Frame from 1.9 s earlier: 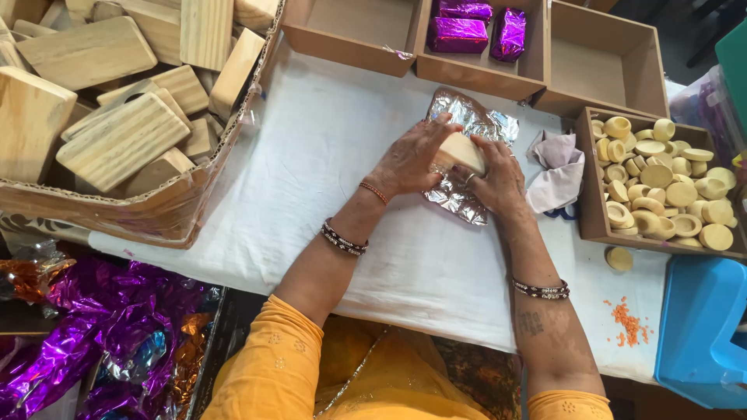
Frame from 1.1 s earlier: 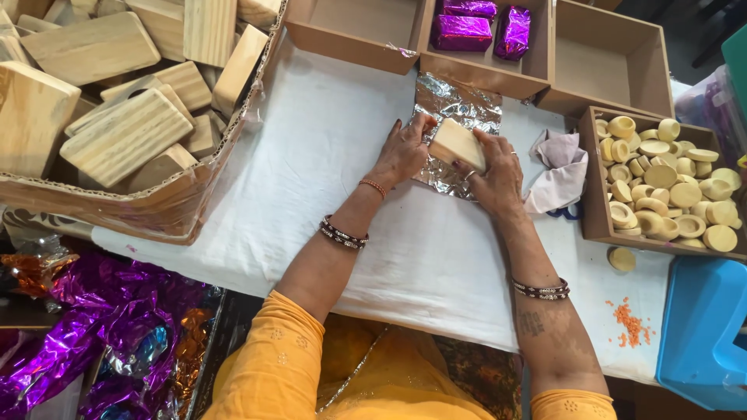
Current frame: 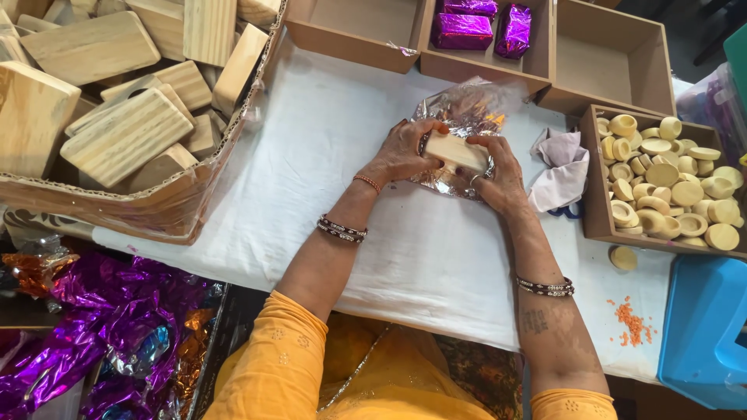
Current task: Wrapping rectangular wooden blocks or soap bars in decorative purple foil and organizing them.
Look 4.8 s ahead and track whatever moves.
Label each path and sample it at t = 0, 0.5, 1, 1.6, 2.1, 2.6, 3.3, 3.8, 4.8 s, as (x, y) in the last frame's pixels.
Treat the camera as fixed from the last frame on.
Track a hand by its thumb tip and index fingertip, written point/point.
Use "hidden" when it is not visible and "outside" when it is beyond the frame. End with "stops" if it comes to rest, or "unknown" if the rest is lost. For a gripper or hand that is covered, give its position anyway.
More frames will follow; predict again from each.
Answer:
left hand: (439, 167)/(445, 134) (443, 159)/(441, 134) (435, 168)/(443, 132) (424, 162)/(438, 115) (428, 162)/(439, 115) (430, 169)/(442, 134) (436, 168)/(446, 124) (446, 206)/(450, 188) (450, 150)/(451, 146)
right hand: (462, 175)/(470, 140) (463, 161)/(469, 140) (467, 157)/(473, 139) (471, 150)/(481, 136) (472, 150)/(473, 146) (470, 148)/(472, 136) (464, 177)/(467, 134) (476, 177)/(467, 133) (470, 173)/(475, 142)

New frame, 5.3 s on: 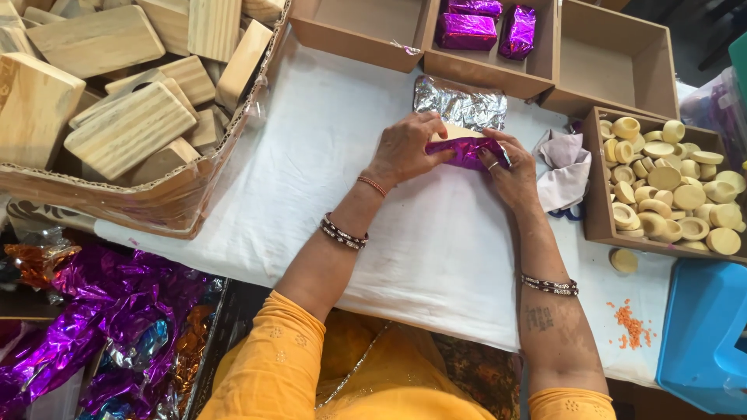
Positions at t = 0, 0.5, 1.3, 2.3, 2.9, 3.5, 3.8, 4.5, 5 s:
purple and silver foil sheet: (461, 132) (463, 130) (458, 132) (452, 132) (454, 133) (453, 128) (458, 132) (448, 145) (449, 144)
left hand: (451, 154)/(441, 138) (440, 150)/(435, 143) (445, 147)/(440, 139) (456, 166)/(455, 149) (454, 167)/(457, 152) (455, 165)/(454, 136) (456, 169)/(453, 147) (458, 196)/(459, 200) (456, 198)/(457, 203)
right hand: (481, 153)/(480, 141) (483, 152)/(480, 140) (485, 154)/(497, 129) (468, 155)/(464, 145) (480, 158)/(476, 148) (470, 159)/(467, 148) (500, 141)/(501, 124) (465, 174)/(463, 145) (475, 174)/(461, 141)

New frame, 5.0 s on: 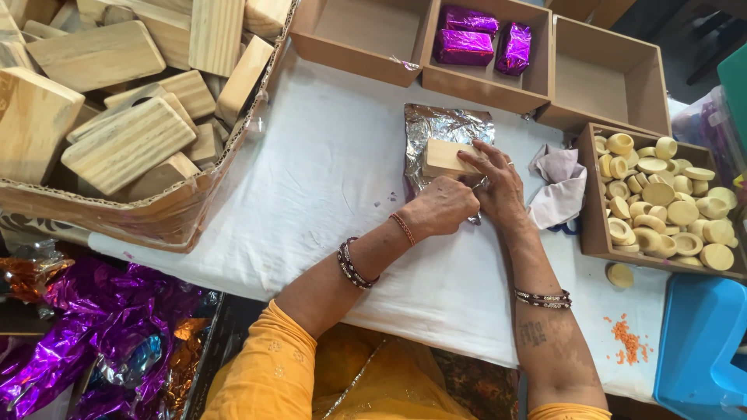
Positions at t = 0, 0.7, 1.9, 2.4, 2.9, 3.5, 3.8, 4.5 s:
purple and silver foil sheet: (448, 156) (448, 156) (458, 146) (456, 146) (456, 145) (458, 143) (451, 141) (450, 143)
left hand: (455, 209)/(456, 215) (454, 212)/(456, 215) (447, 161)/(436, 128) (442, 150)/(439, 142) (443, 150)/(434, 133) (431, 132)/(446, 113) (454, 157)/(455, 149) (449, 151)/(448, 151)
right hand: (474, 186)/(460, 154) (479, 186)/(460, 152) (493, 153)/(497, 155) (494, 151)/(498, 155) (507, 153)/(513, 144) (467, 163)/(464, 150) (470, 160)/(466, 148) (463, 168)/(459, 152)

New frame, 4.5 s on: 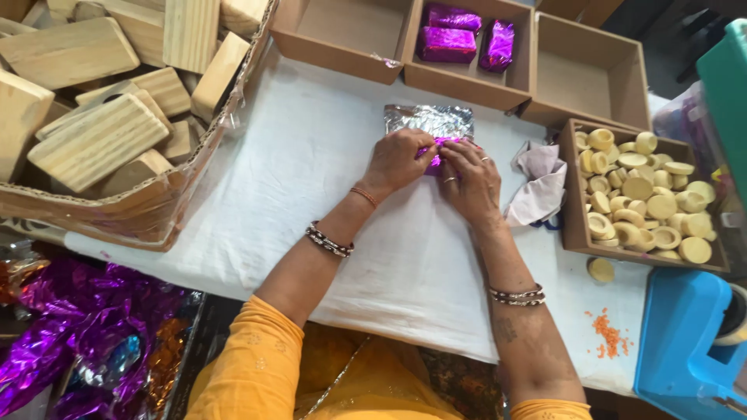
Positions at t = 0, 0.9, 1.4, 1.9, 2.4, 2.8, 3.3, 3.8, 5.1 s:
purple and silver foil sheet: (433, 140) (433, 140) (443, 146) (443, 139) (438, 138) (436, 142) (436, 141) (443, 147) (442, 155)
left hand: (433, 147)/(432, 148) (436, 102)/(436, 101) (445, 125)/(446, 119) (444, 103)/(448, 99) (461, 123)/(464, 116) (427, 126)/(429, 126) (421, 121)/(423, 103) (444, 129)/(451, 125) (423, 158)/(437, 157)
right hand: (446, 164)/(443, 149) (442, 164)/(438, 149) (443, 165)/(440, 149) (443, 167)/(438, 145) (442, 167)/(439, 146) (442, 168)/(436, 144) (441, 167)/(435, 147) (444, 169)/(440, 147) (465, 172)/(453, 151)

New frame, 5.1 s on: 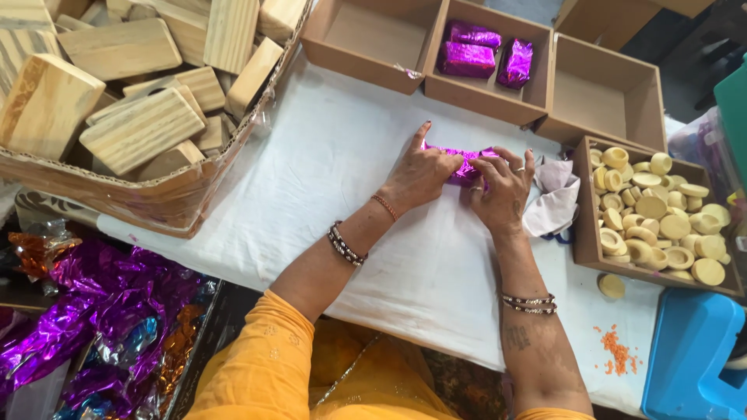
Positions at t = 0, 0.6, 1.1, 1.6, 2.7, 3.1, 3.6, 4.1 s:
left hand: (442, 166)/(456, 166) (441, 163)/(449, 172) (423, 167)/(424, 149) (453, 177)/(459, 136) (437, 183)/(455, 163) (440, 181)/(456, 161) (440, 177)/(453, 157) (435, 167)/(437, 163)
right hand: (483, 182)/(472, 161) (489, 178)/(488, 147) (462, 184)/(458, 158) (461, 184)/(460, 159) (502, 174)/(494, 162) (492, 167)/(495, 149) (494, 167)/(495, 170) (460, 180)/(459, 156)

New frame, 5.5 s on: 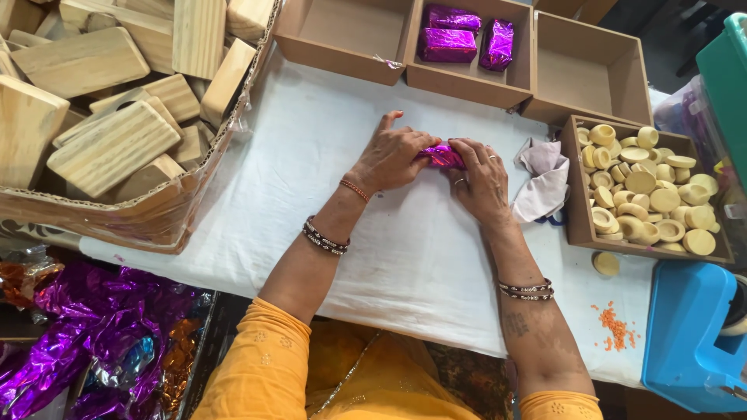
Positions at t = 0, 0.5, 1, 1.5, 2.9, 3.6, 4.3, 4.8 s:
rectangular wooden block: (438, 154) (438, 158) (441, 161) (448, 160) stops
purple and silver foil sheet: (439, 153) (439, 157) (443, 160) (450, 159) stops
right hand: (452, 170)/(453, 141) (457, 166)/(457, 139) (493, 145)/(494, 131) (486, 172)/(485, 158) outside outside outside outside

